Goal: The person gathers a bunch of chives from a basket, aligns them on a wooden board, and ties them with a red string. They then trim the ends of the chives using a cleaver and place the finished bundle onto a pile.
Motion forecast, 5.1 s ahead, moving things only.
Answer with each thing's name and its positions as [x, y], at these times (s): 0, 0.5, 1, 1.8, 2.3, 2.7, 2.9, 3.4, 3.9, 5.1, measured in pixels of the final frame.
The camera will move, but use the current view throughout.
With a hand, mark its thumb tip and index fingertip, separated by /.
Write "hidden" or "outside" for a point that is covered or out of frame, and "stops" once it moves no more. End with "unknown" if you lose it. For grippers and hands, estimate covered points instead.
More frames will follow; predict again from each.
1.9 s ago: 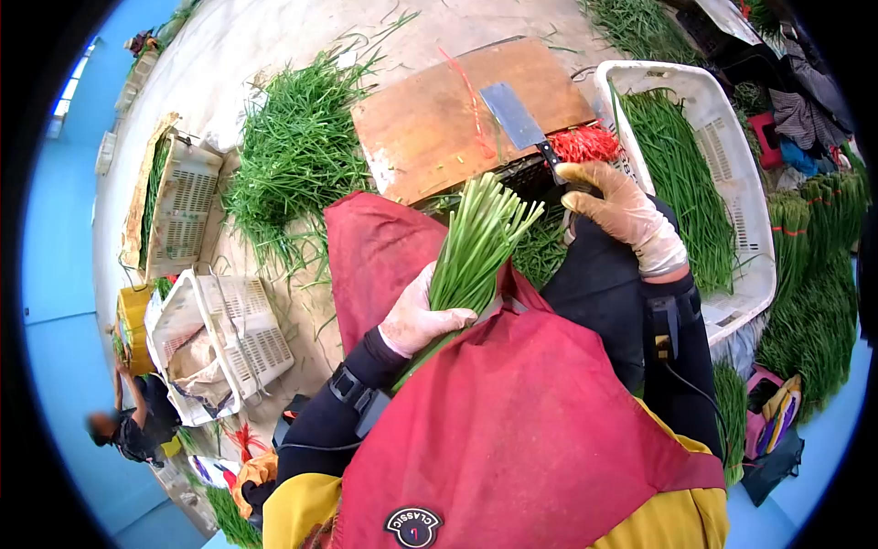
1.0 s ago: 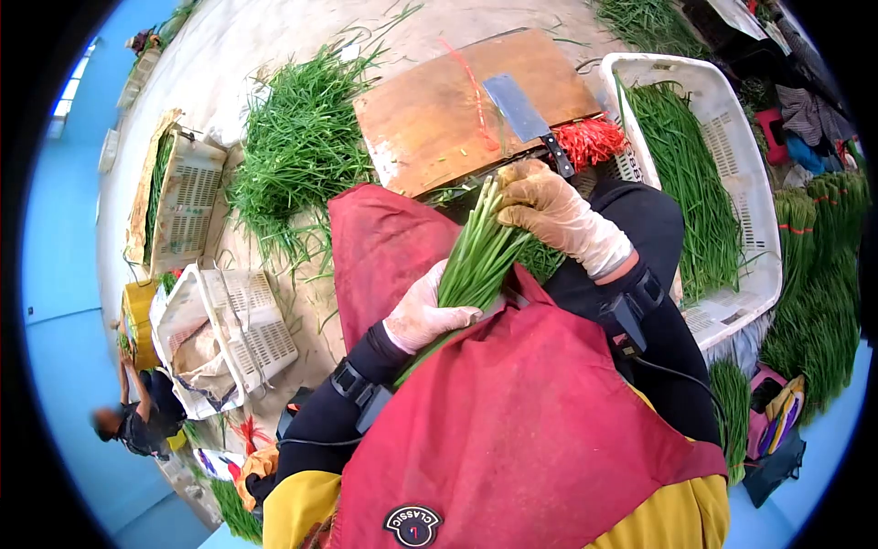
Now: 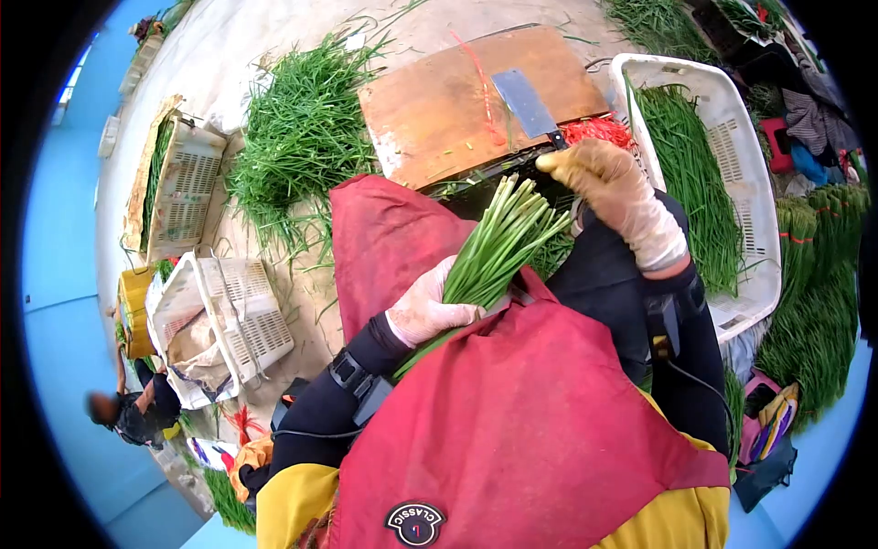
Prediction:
bunch of green chives: [491, 258] [486, 264] [488, 264] [485, 268] [481, 270] [486, 278] [484, 273] [484, 274] [482, 276] [489, 282]
left hand: [487, 310]/[502, 265] [485, 315]/[503, 266] [480, 321]/[503, 269] [476, 321]/[497, 264] [476, 284]/[502, 267] [476, 267]/[503, 273] [473, 260]/[500, 266] [473, 262]/[499, 268] [479, 263]/[499, 240] [473, 260]/[505, 267]
right hand: [559, 171]/[548, 161] [526, 220]/[517, 211] [559, 166]/[548, 162] [577, 134]/[554, 132] [512, 196]/[497, 158] [539, 165]/[534, 161] [508, 202]/[498, 162] [546, 172]/[536, 158] [490, 224]/[481, 208] [501, 232]/[484, 226]

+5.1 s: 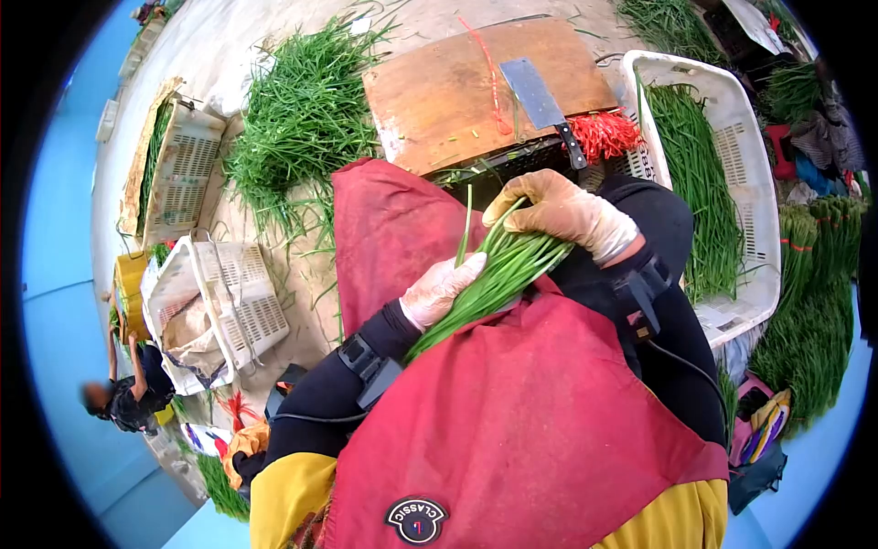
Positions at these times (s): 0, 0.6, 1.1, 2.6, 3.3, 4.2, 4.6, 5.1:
bunch of green chives: [494, 274] [491, 274] [495, 275] [470, 239] [504, 211] [529, 204] [522, 197] [510, 197]
left hand: [479, 251]/[510, 259] [479, 248]/[510, 243] [484, 260]/[513, 258] [465, 238]/[489, 212] [529, 218]/[532, 182] [536, 220]/[548, 205] [526, 208]/[535, 197] [503, 208]/[513, 197]
right hand: [508, 223]/[491, 217] [519, 230]/[512, 220] [520, 229]/[521, 227] [559, 164]/[531, 169] [558, 160]/[539, 136] [579, 182]/[565, 138] [558, 174]/[573, 141] [550, 169]/[552, 160]

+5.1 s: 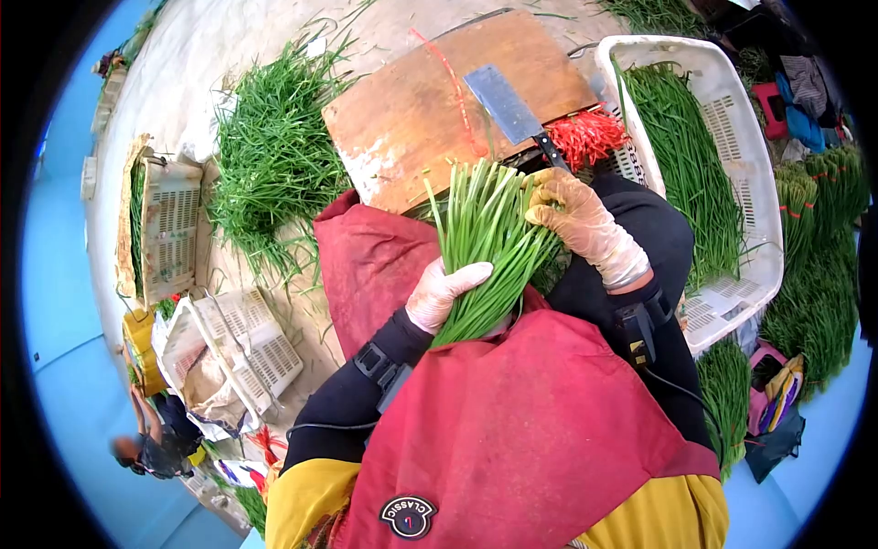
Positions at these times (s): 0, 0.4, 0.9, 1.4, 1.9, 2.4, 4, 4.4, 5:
bunch of green chives: [490, 250] [490, 253] [490, 257] [496, 260] [489, 257] [493, 267] [501, 271] [503, 269] [496, 273]
left hand: [484, 266]/[494, 246] [487, 271]/[498, 247] [486, 271]/[495, 255] [492, 278]/[501, 259] [483, 275]/[494, 256] [488, 287]/[498, 267] [495, 289]/[504, 271] stops
right hand: [529, 211]/[531, 199] [612, 146]/[607, 138] [536, 204]/[528, 191] [546, 186]/[540, 183] [605, 202]/[596, 167] [532, 195]/[539, 192] [549, 213]/[530, 193] [577, 189]/[568, 184] [528, 235]/[514, 215]

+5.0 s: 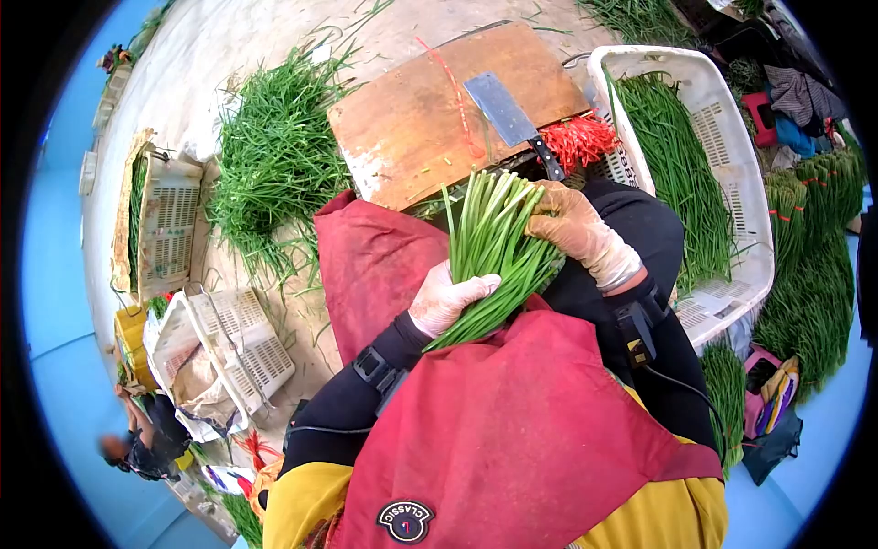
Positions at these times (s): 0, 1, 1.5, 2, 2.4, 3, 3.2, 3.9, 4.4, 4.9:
left hand: [493, 278]/[498, 259] [496, 277]/[503, 260] [492, 273]/[499, 260] [490, 272]/[497, 261] [494, 271]/[500, 261] [493, 274]/[499, 262] [492, 274]/[497, 262] [497, 278]/[502, 266] [494, 272]/[502, 261] [505, 296]/[513, 265]
right hand: [524, 221]/[510, 203] [537, 196]/[517, 175] [526, 229]/[525, 221] [580, 166]/[578, 167] [582, 193]/[572, 170] [545, 188]/[532, 177] [573, 168]/[563, 160] [550, 190]/[547, 196] [588, 241]/[574, 227] [551, 258]/[546, 234]

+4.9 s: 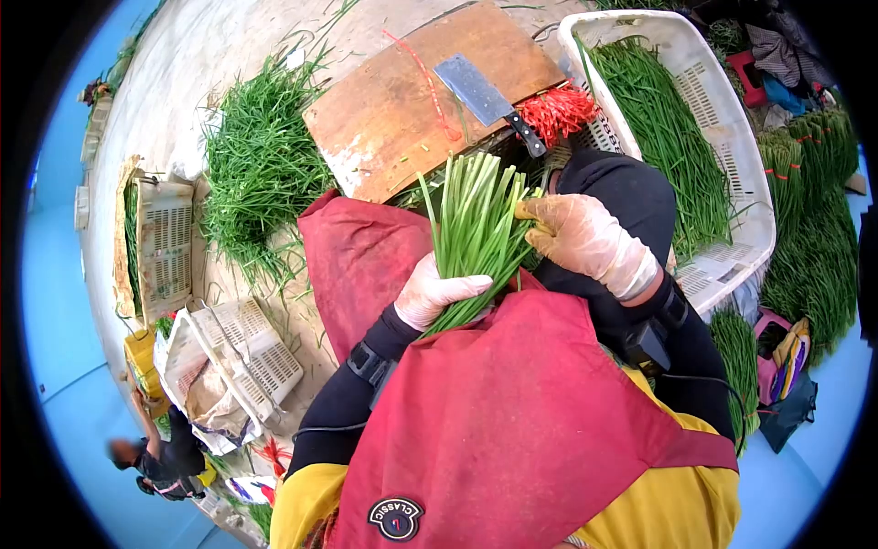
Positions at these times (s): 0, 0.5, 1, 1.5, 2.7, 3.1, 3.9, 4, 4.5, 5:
bunch of green chives: [475, 247] [476, 248] [478, 247] [480, 246] [476, 265] [491, 296] [511, 386] [518, 410] [540, 463] [594, 336]
left hand: [486, 276]/[492, 243] [488, 278]/[491, 242] [487, 277]/[491, 241] [487, 280]/[492, 243] [477, 263]/[492, 245] [534, 178]/[546, 176] [665, 324]/[673, 208] [667, 341]/[685, 222] [668, 394]/[711, 270] [596, 282]/[587, 256]
right hand: [532, 232]/[524, 209] [536, 227]/[529, 211] [546, 228]/[537, 216] [557, 195]/[549, 189] [478, 210]/[446, 173] [499, 233]/[478, 214] [554, 313]/[524, 271] [558, 331]/[529, 285] [603, 387]/[590, 336] [664, 290]/[674, 243]

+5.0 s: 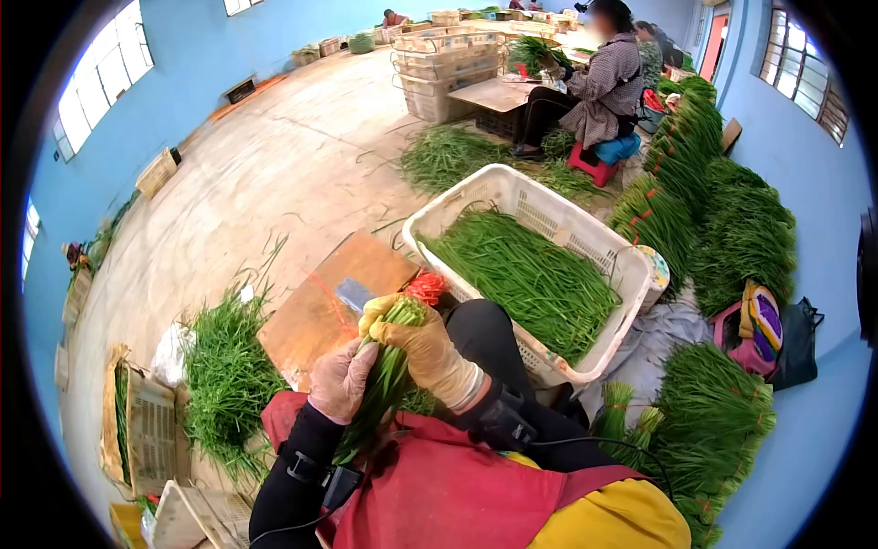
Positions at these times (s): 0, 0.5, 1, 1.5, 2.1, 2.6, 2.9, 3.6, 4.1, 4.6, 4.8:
bunch of green chives: [381, 373] [416, 330] [412, 294] [407, 291] [341, 314] [214, 338] [182, 354] [244, 330] [249, 338] [248, 337] [257, 341]
left hand: [370, 347]/[378, 345] [375, 383]/[372, 356] [283, 371]/[285, 358] [389, 387]/[387, 402] [378, 349]/[315, 290] [182, 297]/[172, 267] [124, 318]/[118, 293] [216, 299]/[198, 276] [200, 308]/[189, 289] [199, 310]/[191, 290] [207, 317]/[200, 299]
right hand: [377, 326]/[373, 306] [448, 265]/[442, 254] [511, 200]/[510, 183] [501, 202]/[503, 185] [320, 282]/[322, 260] [357, 252]/[346, 237] [347, 307]/[335, 310] [317, 337]/[320, 350] [377, 357]/[374, 362] [348, 340]/[355, 336] [344, 340]/[349, 337]

